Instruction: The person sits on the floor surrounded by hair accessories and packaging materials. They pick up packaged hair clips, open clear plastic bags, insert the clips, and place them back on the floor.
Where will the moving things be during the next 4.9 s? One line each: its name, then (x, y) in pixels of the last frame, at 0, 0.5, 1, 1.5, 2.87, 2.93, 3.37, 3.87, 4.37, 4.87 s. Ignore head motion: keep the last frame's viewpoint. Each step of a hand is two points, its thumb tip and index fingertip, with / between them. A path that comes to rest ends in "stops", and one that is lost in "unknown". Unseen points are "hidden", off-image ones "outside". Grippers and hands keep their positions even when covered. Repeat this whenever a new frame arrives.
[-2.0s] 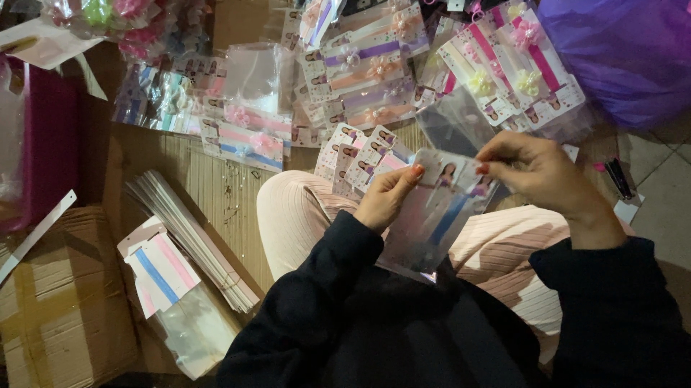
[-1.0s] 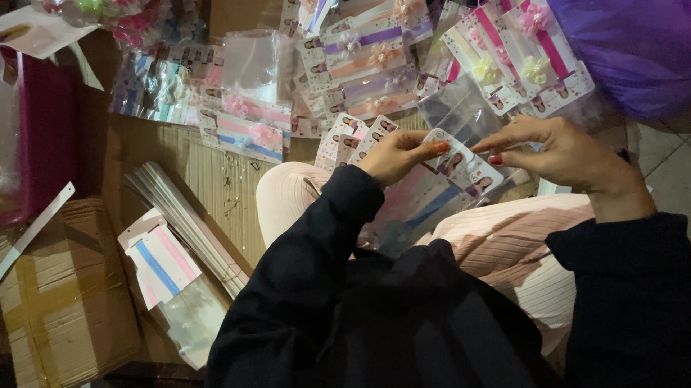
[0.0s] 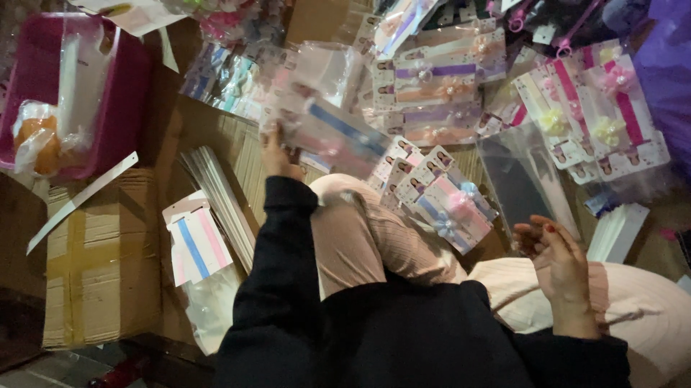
bagged pink and blue headband card: (327, 129) (310, 132) (316, 135) (294, 119) (280, 178) stops
small stack of bagged headband cards: (308, 157) (308, 157) (308, 157) (297, 83) hidden hidden hidden hidden hidden hidden
card with blue and pink flower headbands: hidden hidden hidden hidden hidden hidden (151, 224) (506, 213) (506, 211) (464, 217)
card with pink and blue flower headbands: (197, 238) (197, 238) (197, 238) (197, 238) (198, 242) (198, 239) (140, 241) (442, 219) (423, 225) (427, 228)
left hand: (279, 126)/(276, 126) (287, 138)/(278, 141) (294, 121)/(282, 137) (268, 113)/(263, 112) (197, 258)/(191, 264) (193, 258)/(189, 262) (153, 261)/(152, 270) (427, 243)/(432, 243) (431, 279)/(440, 287) (442, 260)/(439, 234)
right hand: (545, 228)/(533, 218) (527, 228)/(517, 222) (513, 230)/(505, 224) (509, 230)/(502, 225) (496, 234)/(490, 230) (496, 234)/(490, 230) (499, 237)/(494, 233) (487, 248)/(469, 232) (512, 232)/(513, 238) (478, 259)/(502, 221)

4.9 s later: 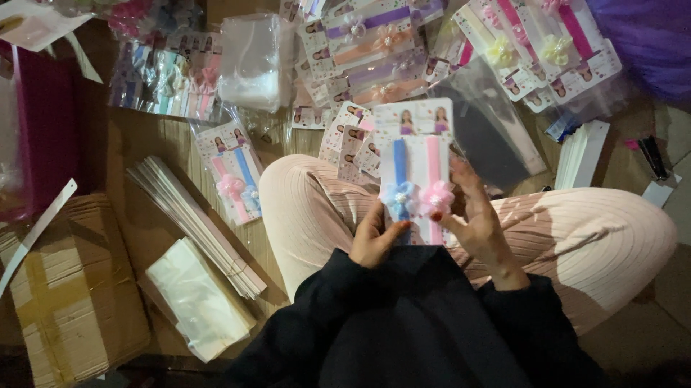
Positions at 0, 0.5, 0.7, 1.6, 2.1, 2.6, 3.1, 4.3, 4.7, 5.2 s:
card with blue and pink flower headbands: (417, 172) (421, 175) (422, 176) (418, 176) (424, 173) (413, 167) (445, 187) (639, 137) (649, 135) (687, 140)
card with pink and blue flower headbands: (384, 192) (384, 191) (384, 188) (382, 190) (384, 187) (450, 175) (396, 182) (407, 170) stops
clear plastic bag: hidden hidden hidden hidden hidden hidden (480, 125) (479, 130) (480, 127) (504, 145)
left hand: (405, 222)/(398, 195) (405, 227)/(399, 193) (405, 226)/(402, 194) (413, 229)/(408, 202) (412, 235)/(407, 214) (405, 229)/(401, 211) (418, 245)/(419, 224) (477, 173)/(473, 169) (477, 162)/(490, 153) (465, 143)/(474, 141)
right hand: (435, 213)/(453, 168) (433, 213)/(444, 187) (436, 205)/(447, 193) (436, 210)/(433, 207) (431, 206)/(432, 203) (423, 229)/(430, 220) (474, 184)/(470, 184) (664, 157)/(656, 151) (668, 157)/(663, 152) outside

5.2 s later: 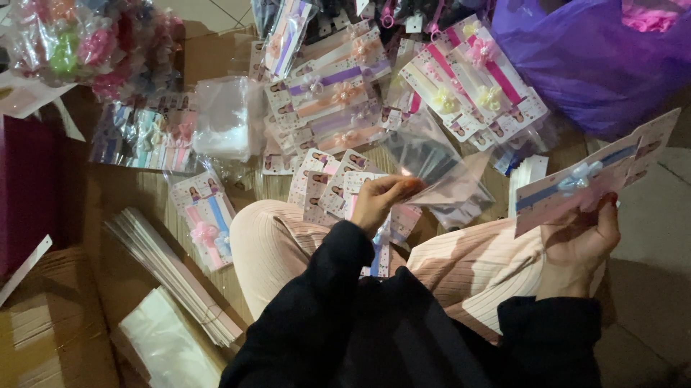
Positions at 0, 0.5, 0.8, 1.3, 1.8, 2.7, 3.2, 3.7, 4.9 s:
card with blue and pink flower headbands: (594, 175) (561, 143) (521, 150) (479, 155) (433, 187) (419, 227) (395, 257) (363, 246) (173, 246)
clear plastic bag: (443, 185) (421, 214) (411, 223) (422, 218) (415, 209) (410, 243) (389, 268) (360, 254) (177, 253)
clear plastic bag: hidden hidden hidden hidden hidden hidden (422, 164) (422, 164) (438, 168)
left hand: (411, 184)/(420, 182) (399, 237)/(408, 229) (389, 238)/(400, 231) (386, 233)/(397, 221) (388, 216)/(397, 204) (385, 215)/(394, 218) (396, 199)/(413, 202) (358, 187)/(379, 183) (244, 203)/(236, 186)
right hand: (606, 197)/(602, 180) (589, 171)/(633, 149) (534, 184)/(561, 163) (495, 175)/(515, 141) (449, 202)/(463, 181) (474, 191)/(476, 169) (446, 229)/(433, 204) (454, 207)/(451, 174) (433, 205)/(437, 200)

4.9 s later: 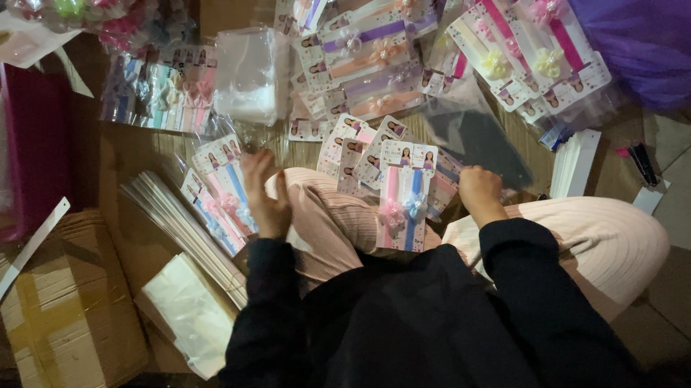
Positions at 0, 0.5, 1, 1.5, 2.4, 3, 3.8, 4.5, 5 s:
card with pink and blue flower headbands: (405, 196) (405, 196) (405, 196) (405, 196) (432, 203) (420, 195) stops
clear plastic bag: (475, 140) (466, 131) (404, 215) (397, 228) hidden hidden hidden hidden hidden
left hand: (280, 172)/(273, 153) (362, 205)/(366, 191) (406, 229)/(409, 223) (389, 237)/(387, 237) (379, 203)/(385, 183) (379, 192)/(385, 192) (383, 184)/(389, 187) (377, 180)/(385, 186) (380, 178)/(387, 183)
right hand: (467, 180)/(470, 175) (478, 157)/(480, 157) (448, 245)/(438, 235) (441, 226)/(436, 204) (460, 193)/(456, 184) (422, 250)/(401, 228) (409, 267)/(405, 253) (417, 257)/(417, 239) (417, 259)/(422, 245)

